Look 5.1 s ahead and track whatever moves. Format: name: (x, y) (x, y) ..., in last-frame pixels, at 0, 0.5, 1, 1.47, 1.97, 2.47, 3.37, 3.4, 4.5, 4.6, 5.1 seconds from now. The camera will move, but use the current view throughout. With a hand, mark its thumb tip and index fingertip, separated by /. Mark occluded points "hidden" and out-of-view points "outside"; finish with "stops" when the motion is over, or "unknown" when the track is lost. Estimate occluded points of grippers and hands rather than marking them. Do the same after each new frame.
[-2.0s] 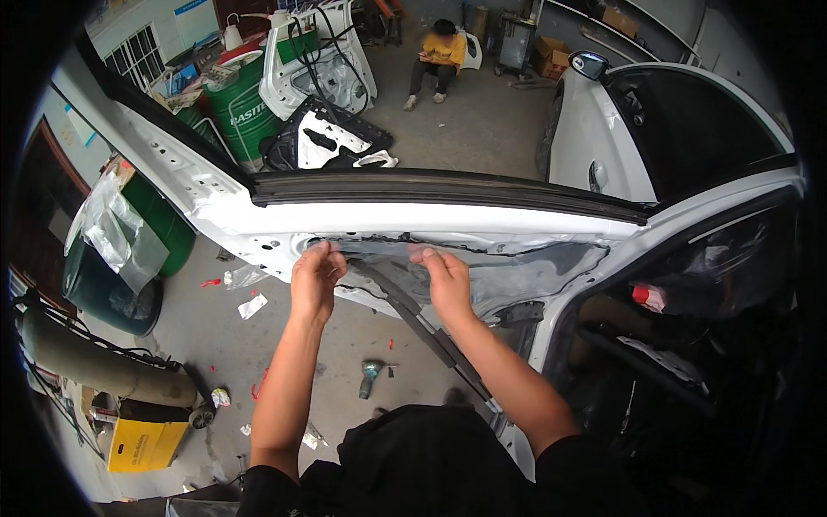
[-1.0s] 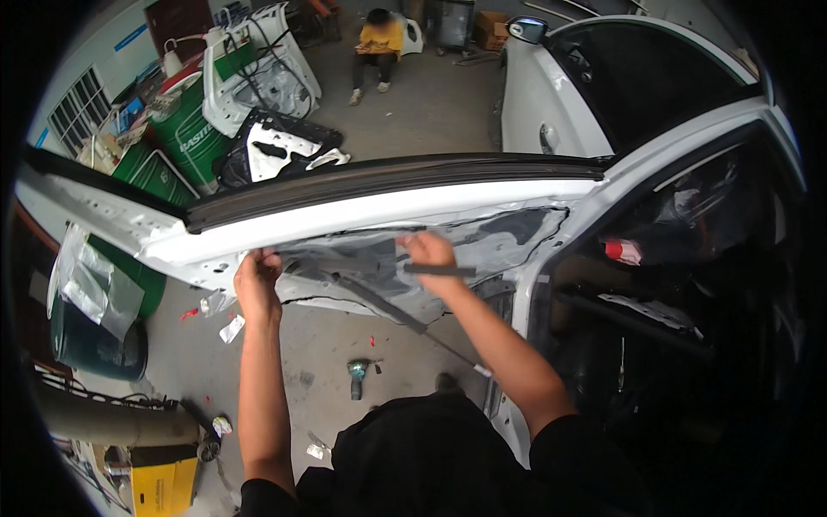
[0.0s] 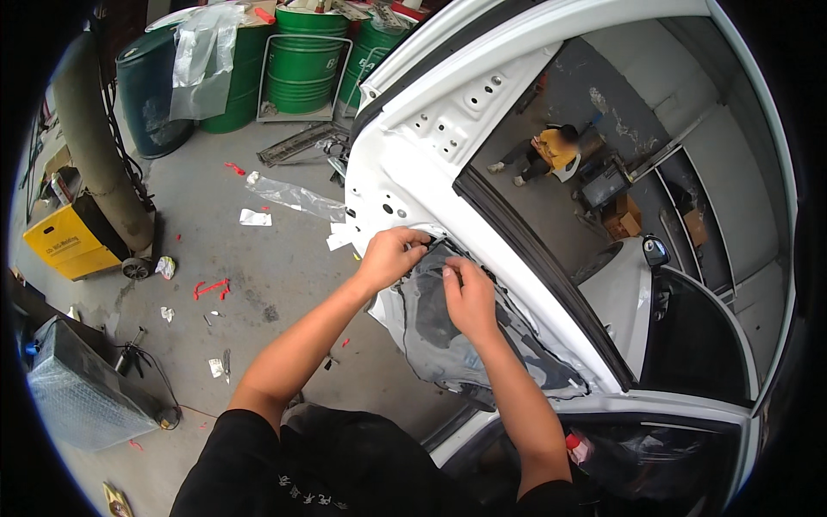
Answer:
left hand: (422, 250)/(424, 242) (420, 247)/(421, 242) (415, 247)/(413, 238) (415, 248)/(411, 246) (415, 250)/(408, 245) (409, 247)/(405, 243) (414, 248)/(403, 255) (412, 247)/(402, 254) (408, 257)/(397, 259) (408, 257)/(397, 261) (404, 260)/(388, 259)
right hand: (448, 271)/(450, 264) (437, 264)/(442, 254) (431, 264)/(438, 259) (433, 266)/(437, 262) stops

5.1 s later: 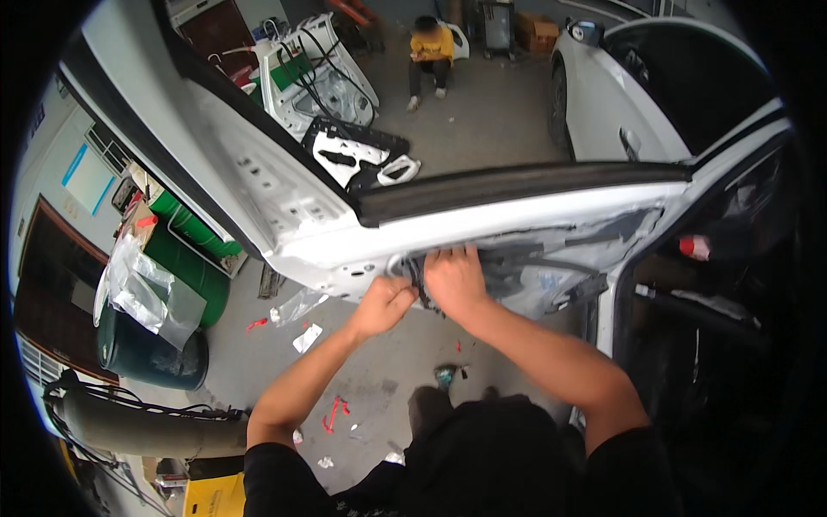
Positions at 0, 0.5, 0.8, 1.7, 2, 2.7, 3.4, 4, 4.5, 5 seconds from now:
clear plastic door liner sheet with black sealant edge: (523, 269) (521, 274) (521, 272) (503, 280) (506, 277) (511, 275) (511, 277) (512, 274) (523, 269) (522, 261)
left hand: (414, 291)/(404, 302) (402, 287)/(391, 295) (401, 281)/(392, 290) (392, 275)/(381, 285) (385, 284)/(376, 293) (412, 272)/(423, 274) (396, 282)/(403, 283) (407, 295)/(408, 292) (406, 289)/(409, 288) (486, 331)/(481, 318)
right hand: (437, 265)/(441, 263) (443, 266)/(448, 264) (439, 270)/(445, 269) (421, 246)/(412, 250) (420, 253)/(409, 253) (420, 259)/(414, 261) (417, 300)/(424, 303) (411, 302)/(411, 298) (478, 358)/(480, 362) (551, 359)/(551, 360)

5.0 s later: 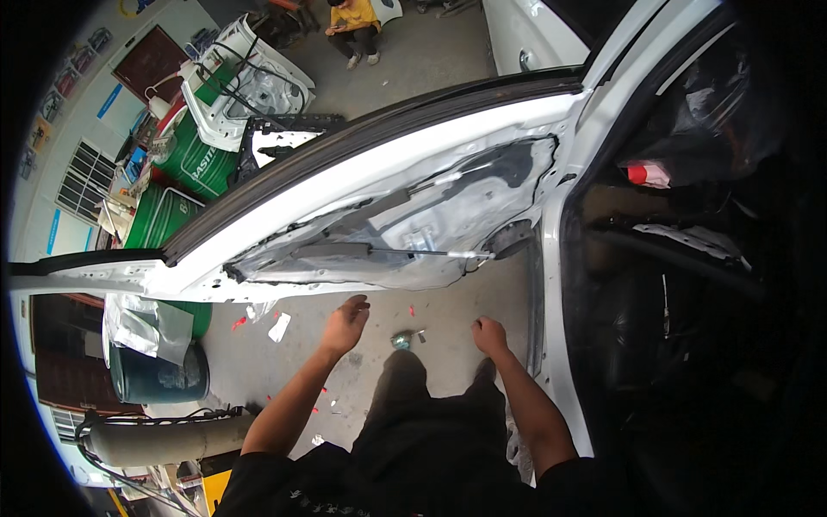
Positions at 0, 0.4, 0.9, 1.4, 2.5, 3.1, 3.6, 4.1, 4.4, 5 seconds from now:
clear plastic door liner sheet with black sealant edge: (398, 230) (409, 235) (418, 240) (423, 236) (392, 193) (391, 181) (389, 184) (375, 181) stops
left hand: (365, 309)/(363, 296) (413, 280)/(412, 261) (417, 284)/(415, 260) (411, 263)/(410, 257) (421, 296)/(422, 295) (434, 293)/(433, 288) (452, 287)/(454, 286) (444, 283)/(447, 285) (444, 283)/(445, 285) (436, 275)/(436, 277)
right hand: (472, 323)/(475, 323) (451, 278)/(444, 256) (455, 274)/(449, 256) (448, 244)/(447, 242) (489, 257)/(489, 255) (479, 266)/(476, 264) (476, 270)/(474, 269) (471, 264)/(470, 262) (473, 265)/(471, 265) (468, 271)/(465, 269)

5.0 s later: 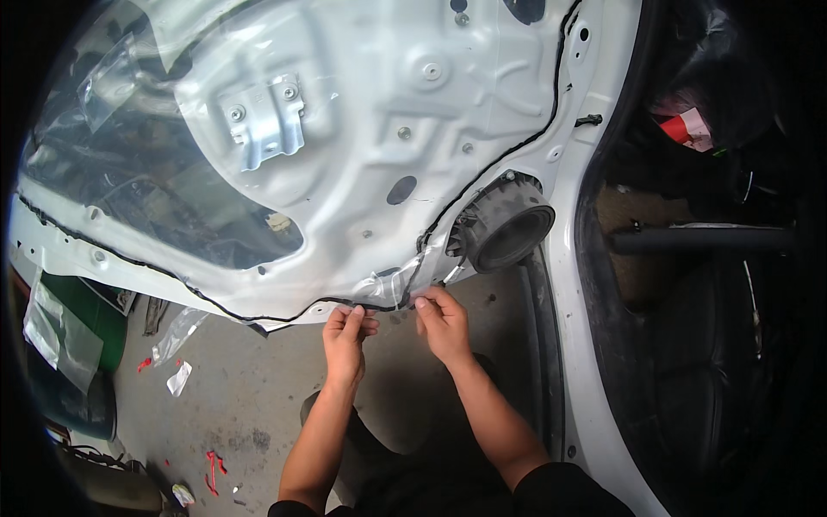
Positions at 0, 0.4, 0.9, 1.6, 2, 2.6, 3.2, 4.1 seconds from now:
black wire with white connector: (406, 297) (396, 302) (398, 304) (398, 309) (409, 301) (407, 310) (407, 349) (387, 335)
left hand: (357, 309)/(358, 313) (349, 304)/(351, 310) (347, 299)/(348, 304) (354, 291)/(360, 293) (359, 290)/(372, 289) (360, 292)/(367, 292) (366, 315)/(365, 329) (361, 309)/(361, 321)
right hand: (419, 300)/(414, 296) (400, 306)/(400, 300) (406, 319)/(406, 309) (404, 315)/(397, 318) (415, 305)/(408, 300) (413, 322)/(415, 313) (408, 341)/(406, 330) (430, 256)/(436, 269)

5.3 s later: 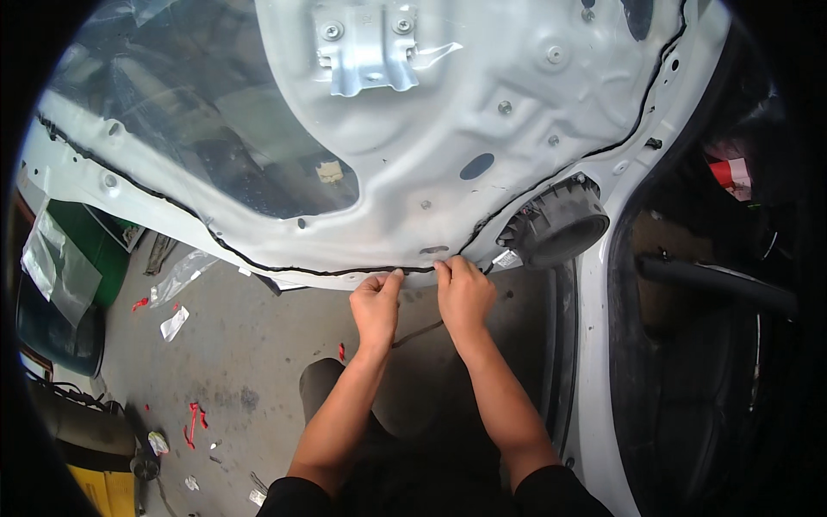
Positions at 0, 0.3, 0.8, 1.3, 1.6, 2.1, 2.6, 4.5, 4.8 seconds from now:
clear plastic door liner sheet with black sealant edge: (346, 52) (354, 63) (375, 55) (374, 56) (364, 56) (379, 57) (270, 54) (362, 31) (367, 20)
left hand: (395, 272)/(395, 286) (333, 282)/(330, 282) (270, 259)/(272, 264) (268, 241)/(261, 258) (236, 222)/(236, 244) (217, 223)/(200, 238) unknown
right hand: (438, 262)/(449, 271) (437, 264)/(449, 271) (442, 265)/(453, 272) (339, 268)/(343, 269) (325, 271)/(330, 273) (326, 262)/(332, 264) (326, 262)/(333, 265) (536, 184)/(517, 200) (558, 188)/(531, 195)

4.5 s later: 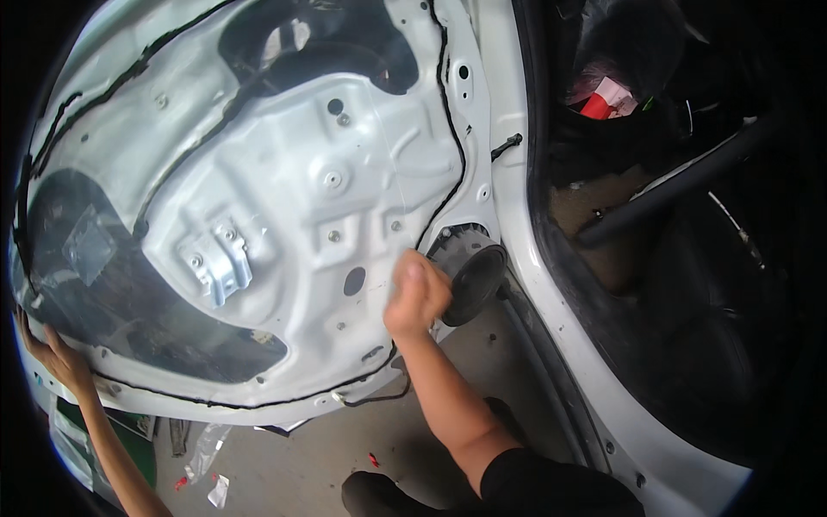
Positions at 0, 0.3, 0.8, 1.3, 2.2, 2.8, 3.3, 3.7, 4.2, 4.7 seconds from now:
clear plastic door liner sheet with black sealant edge: (220, 233) (218, 223) (228, 210) (217, 215) (238, 216) (166, 255) (150, 251) (158, 244) (172, 233) (179, 234)
right hand: (397, 273)/(397, 290) (414, 265)/(405, 279) (461, 222)/(480, 169) (443, 21)/(486, 6) (460, 12)/outside (472, 12)/outside (367, 42)/(359, 2) (104, 196)/(95, 107) (135, 167)/(160, 61) (241, 44)/outside

